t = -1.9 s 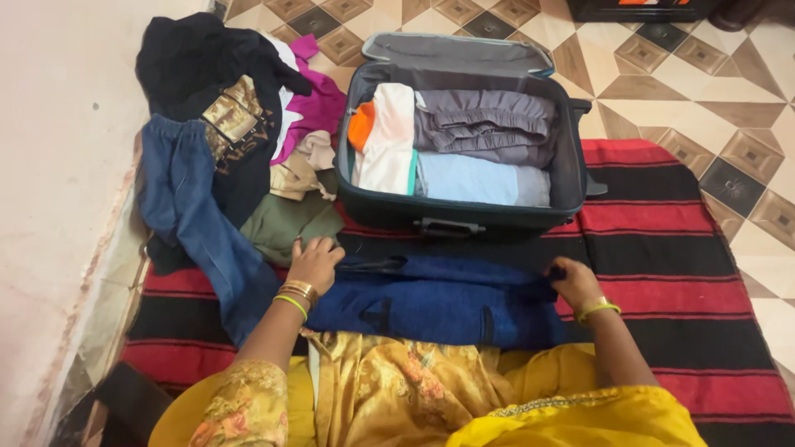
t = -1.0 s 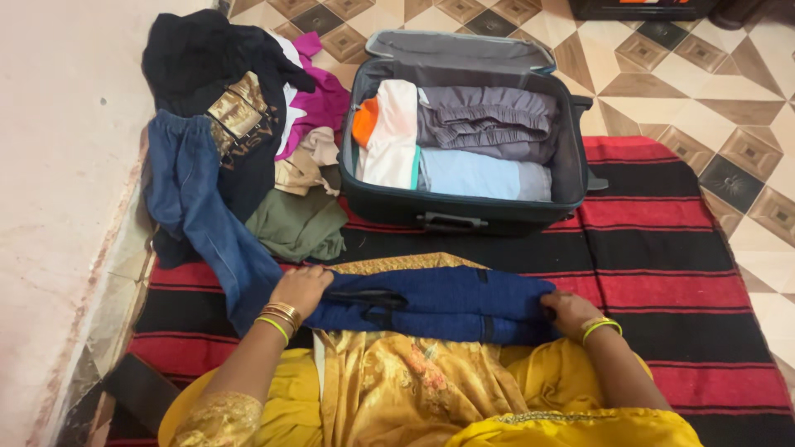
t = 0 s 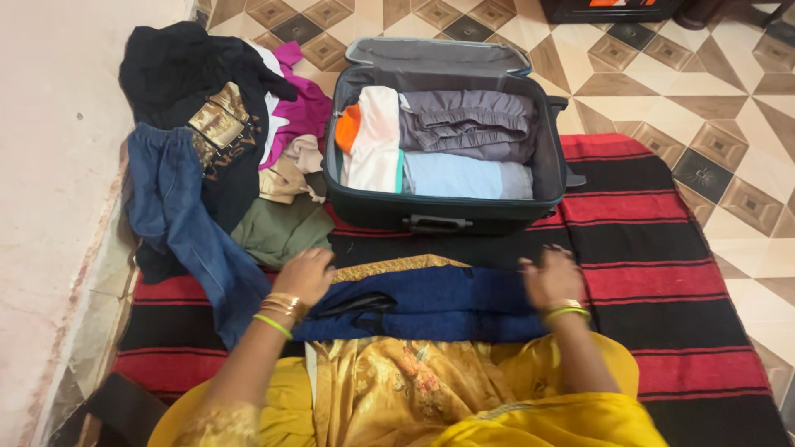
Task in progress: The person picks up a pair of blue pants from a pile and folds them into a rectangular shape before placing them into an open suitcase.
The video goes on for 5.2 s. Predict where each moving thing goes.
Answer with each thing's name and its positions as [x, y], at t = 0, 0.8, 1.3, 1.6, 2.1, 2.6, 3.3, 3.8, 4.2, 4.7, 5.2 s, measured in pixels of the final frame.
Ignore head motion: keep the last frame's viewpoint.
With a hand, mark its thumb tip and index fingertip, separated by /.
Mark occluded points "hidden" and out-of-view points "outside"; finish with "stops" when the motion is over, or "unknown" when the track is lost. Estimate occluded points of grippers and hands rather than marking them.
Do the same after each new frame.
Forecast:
left hand: [332, 270]/[329, 258] [325, 294]/[310, 274] [316, 291]/[299, 271] [320, 293]/[298, 274] [327, 285]/[307, 267] [352, 272]/[335, 257] [504, 319]/[505, 297] [497, 285]/[498, 283] [515, 328]/[523, 309] [519, 321]/[521, 294] [473, 284]/[472, 270]
right hand: [526, 265]/[546, 250] [499, 286]/[532, 282] [516, 295]/[541, 294] [513, 301]/[535, 305] [514, 301]/[533, 311] [538, 288]/[534, 282] [538, 281]/[546, 290] [565, 268]/[538, 300] [554, 260]/[528, 282] [527, 298]/[529, 289] [514, 299]/[515, 272]

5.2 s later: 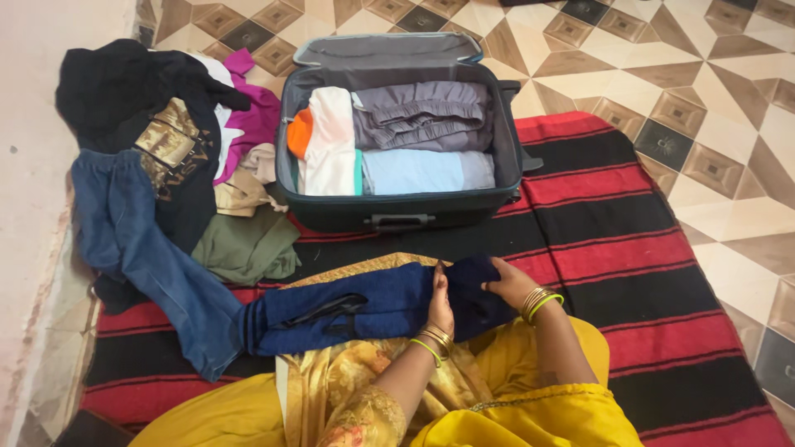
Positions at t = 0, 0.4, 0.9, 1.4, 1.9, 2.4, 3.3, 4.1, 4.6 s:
navy blue garment: [388, 304] [369, 304] [351, 311] [347, 307] [350, 305] [348, 311] [342, 311] [360, 307] [360, 309]
left hand: [441, 276]/[441, 262] [427, 267]/[445, 266] [412, 298]/[387, 274] [405, 299]/[387, 266] [431, 278]/[422, 267] [416, 276]/[408, 259] [387, 281]/[380, 271] [398, 267]/[398, 259] [396, 270]/[405, 250]
right hand: [483, 287]/[484, 260] [445, 273]/[458, 251] [443, 265]/[437, 261] [445, 277]/[442, 283] [441, 290]/[440, 280] [431, 303]/[441, 288] [437, 289]/[431, 276] [431, 304]/[425, 269] [429, 305]/[424, 268]

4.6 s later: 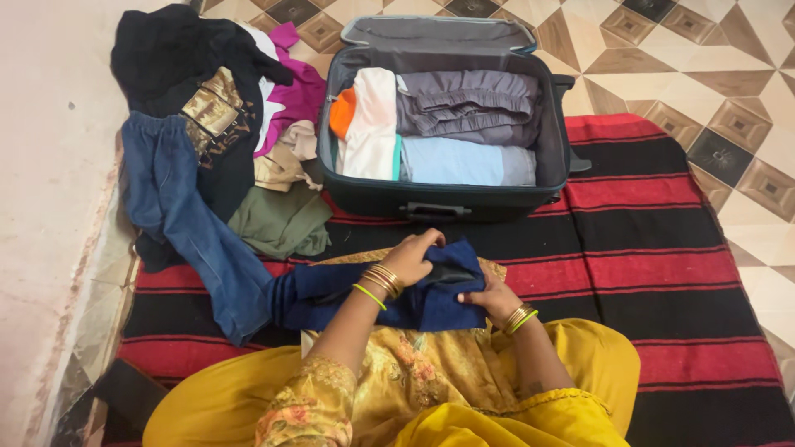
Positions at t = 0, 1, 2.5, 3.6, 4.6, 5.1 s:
navy blue garment: [391, 296] [381, 292] [377, 292] [368, 289] [368, 292] [375, 293]
left hand: [430, 262]/[441, 242] [451, 264]/[457, 260] [466, 264]/[453, 241] [437, 269]/[427, 273] [429, 283]/[427, 258] [437, 299]/[422, 266]
right hand: [460, 299]/[457, 262] [459, 300]/[456, 269] [457, 298]/[457, 269] [452, 288]/[455, 276] [456, 290]/[450, 276] [461, 274]/[472, 261]

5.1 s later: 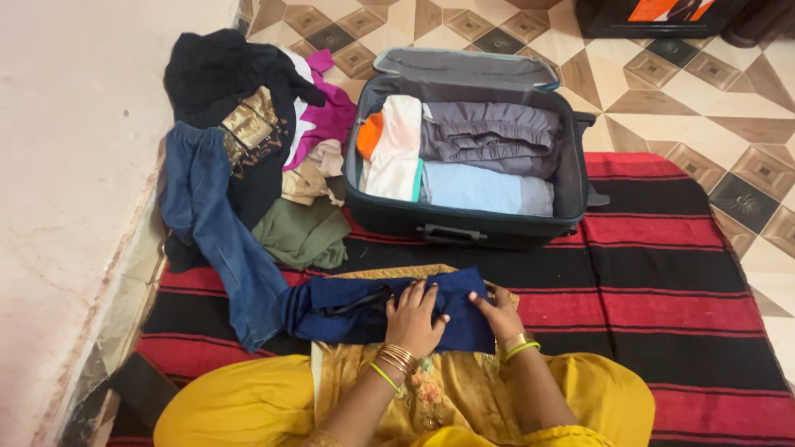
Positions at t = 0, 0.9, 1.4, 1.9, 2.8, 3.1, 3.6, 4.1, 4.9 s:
navy blue garment: [385, 309] [409, 311] [434, 318] [435, 318] [407, 304] [404, 289] [404, 299] [407, 298] [442, 304]
left hand: [446, 318]/[433, 285] [360, 309]/[365, 291] [451, 314]/[444, 273] [512, 328]/[486, 291] [386, 272]/[404, 280] [400, 286]/[397, 287] [393, 294]/[394, 288] [393, 298]/[395, 285] [446, 310]/[438, 288]
right hand: [471, 296]/[482, 283] [480, 299]/[483, 286] [514, 311]/[518, 307] [520, 322]/[529, 319] [417, 297]/[445, 281] [386, 329]/[405, 292] [437, 295]/[456, 296] [436, 289]/[444, 299] [473, 299]/[471, 294]

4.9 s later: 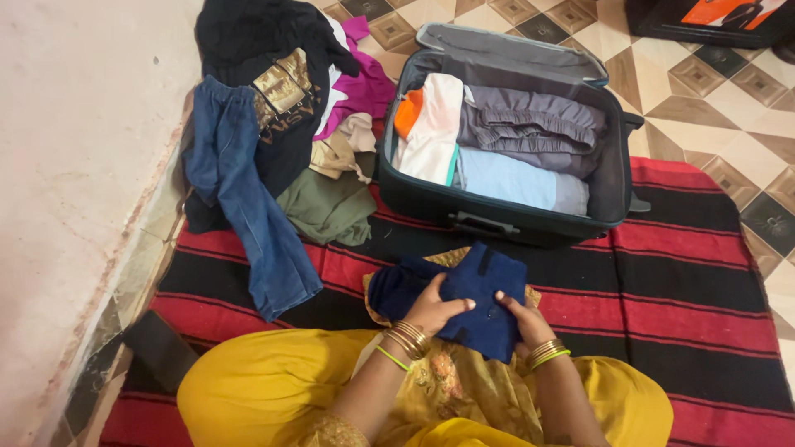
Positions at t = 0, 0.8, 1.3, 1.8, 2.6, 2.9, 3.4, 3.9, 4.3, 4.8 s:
navy blue garment: [465, 296] [434, 292] [459, 272] [473, 224] [478, 279] [477, 292] [445, 314] [445, 305] stops
left hand: [470, 302]/[461, 279] [367, 264]/[358, 270] [394, 294]/[375, 294] [428, 299]/[422, 286] [389, 248]/[417, 255] [400, 269]/[401, 252] [396, 271]/[392, 274] [397, 260]/[391, 268] [410, 276]/[397, 268] [408, 255]/[393, 259]
right hand: [499, 294]/[494, 289] [458, 283]/[479, 264] [474, 262]/[492, 222] [494, 215]/[517, 190] [520, 271]/[521, 239] [529, 294]/[529, 272] [488, 313]/[511, 288] [425, 341]/[468, 290] [433, 347]/[467, 294] [434, 344]/[469, 293]

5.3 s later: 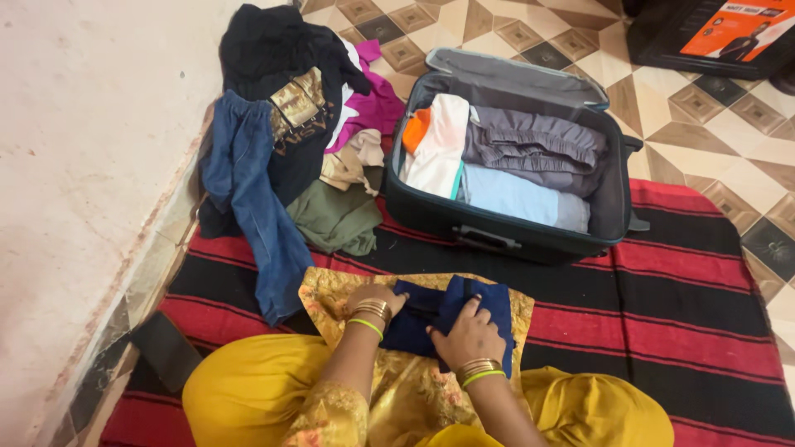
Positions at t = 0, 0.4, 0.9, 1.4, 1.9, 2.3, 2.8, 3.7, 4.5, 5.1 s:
navy blue garment: [447, 318] [447, 318] [449, 313] [470, 313] [493, 318] [498, 322] [472, 301] [461, 309] [521, 334] [497, 319]
left hand: [406, 294]/[382, 293] [409, 304]/[387, 304] [402, 295]/[395, 290] [426, 279]/[426, 276] [477, 332]/[468, 318] [479, 339]/[472, 325] [436, 300]/[445, 293] [445, 272]/[455, 285] [589, 428]/[591, 355] [477, 308]/[458, 261]
right hand: [428, 332]/[478, 294] [438, 337]/[465, 286] [485, 322]/[506, 284] [500, 325]/[518, 291] [515, 328]/[531, 297] [536, 328]/[546, 309] [454, 320]/[492, 284] [449, 331]/[482, 292] [575, 375]/[559, 349] [512, 335]/[513, 309]

